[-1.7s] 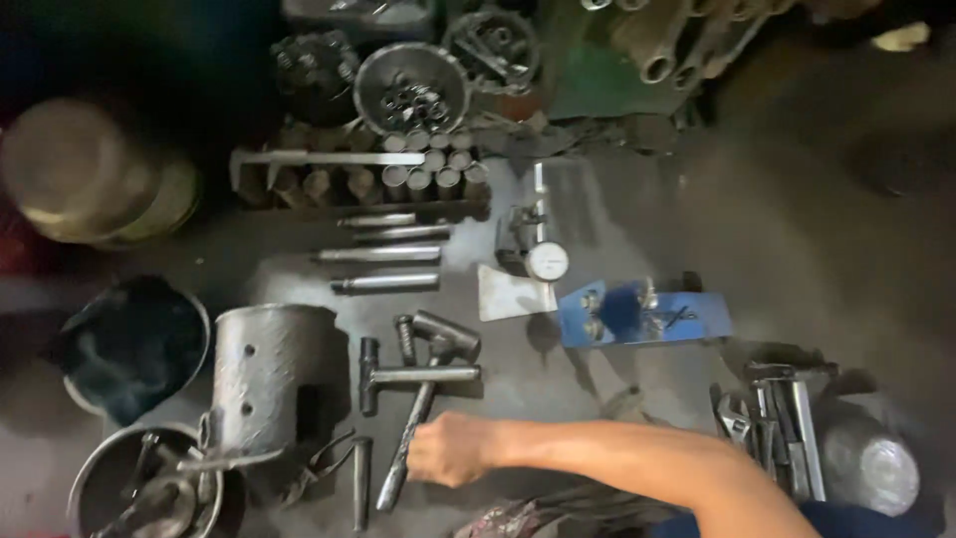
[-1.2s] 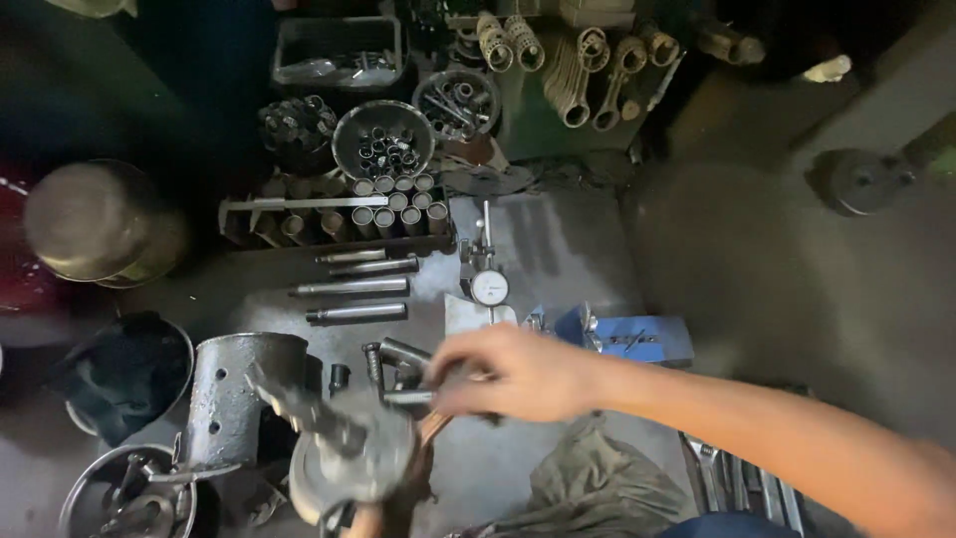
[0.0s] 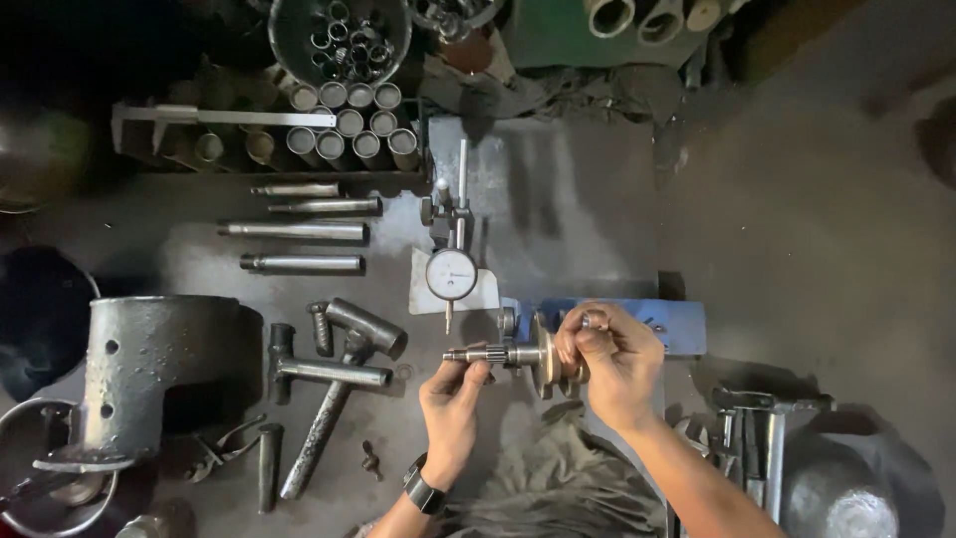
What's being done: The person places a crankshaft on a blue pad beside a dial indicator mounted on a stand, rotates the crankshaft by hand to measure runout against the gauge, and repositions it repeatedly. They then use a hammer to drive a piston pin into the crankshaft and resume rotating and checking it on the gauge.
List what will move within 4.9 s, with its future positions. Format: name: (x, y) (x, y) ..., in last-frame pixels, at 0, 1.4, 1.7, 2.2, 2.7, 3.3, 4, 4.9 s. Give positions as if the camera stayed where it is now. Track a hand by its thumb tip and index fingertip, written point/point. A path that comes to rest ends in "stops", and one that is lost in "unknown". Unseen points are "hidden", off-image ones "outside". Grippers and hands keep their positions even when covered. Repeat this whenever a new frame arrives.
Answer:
steel crankshaft with connecting rod: (556, 356) (567, 349) (565, 350) (564, 346) (562, 346) (562, 345) (569, 339) (587, 348)
left hand: (482, 364)/(486, 350) (526, 376)/(515, 349) (526, 376)/(517, 351) (523, 376)/(509, 348) (522, 376)/(503, 349) (522, 377)/(503, 351) (439, 287)/(417, 249) (453, 242)/(444, 194)
right hand: (587, 332)/(573, 329) (644, 342)/(637, 357) (642, 353)/(635, 353) (646, 347)/(640, 350) (638, 359)/(634, 335) (646, 349)/(638, 342) (649, 352)/(645, 333) (685, 328)/(657, 333)

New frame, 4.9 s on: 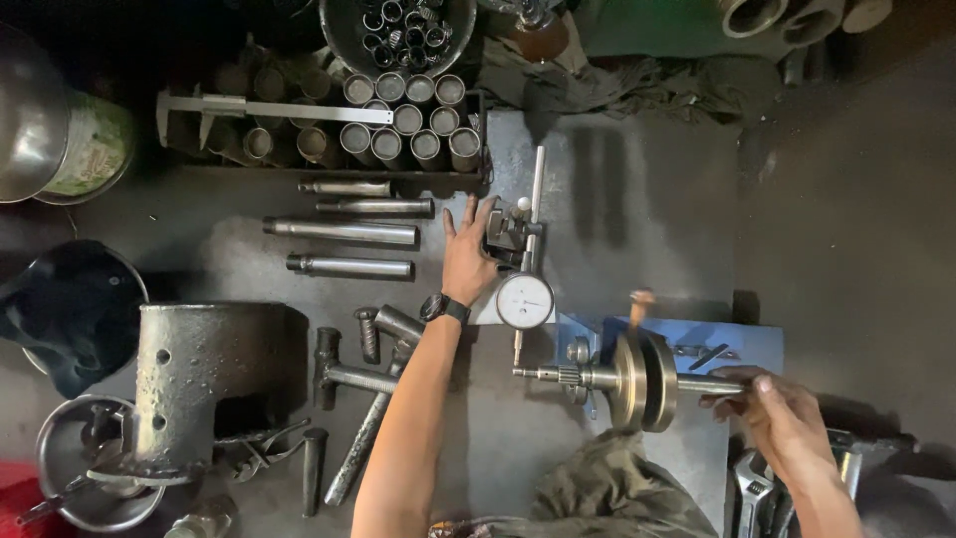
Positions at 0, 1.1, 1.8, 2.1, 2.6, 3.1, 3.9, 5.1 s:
steel crankshaft with connecting rod: (641, 381) (640, 381) (634, 376) (630, 380) (633, 378) (630, 380) (627, 388) outside
left hand: (499, 251)/(493, 200) (501, 258)/(492, 200) (584, 422)/(563, 364) (585, 415)/(567, 364) (585, 415)/(575, 373) (582, 418)/(570, 371) (568, 403)/(556, 377) outside/(292, 512)
right hand: (763, 378)/(725, 375) (740, 388)/(727, 387) (742, 374)/(725, 375) (725, 387)/(718, 381) (732, 392)/(721, 370) (727, 382)/(714, 380) (682, 372)/(684, 325) outside

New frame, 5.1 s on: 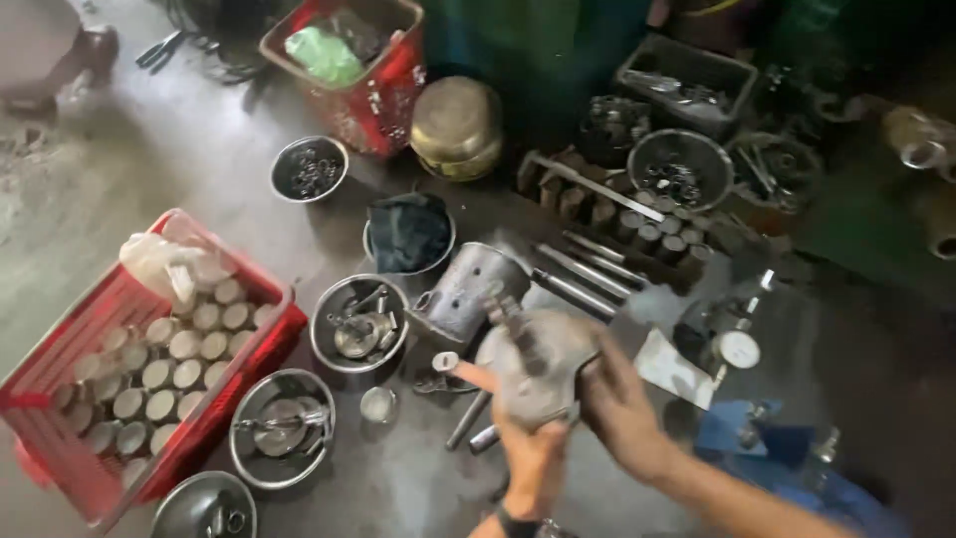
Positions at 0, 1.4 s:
steel crankshaft with connecting rod: (538, 363) (391, 378)
left hand: (551, 431)/(533, 366) (412, 409)/(365, 374)
right hand: (599, 357)/(573, 318) (458, 308)/(452, 295)

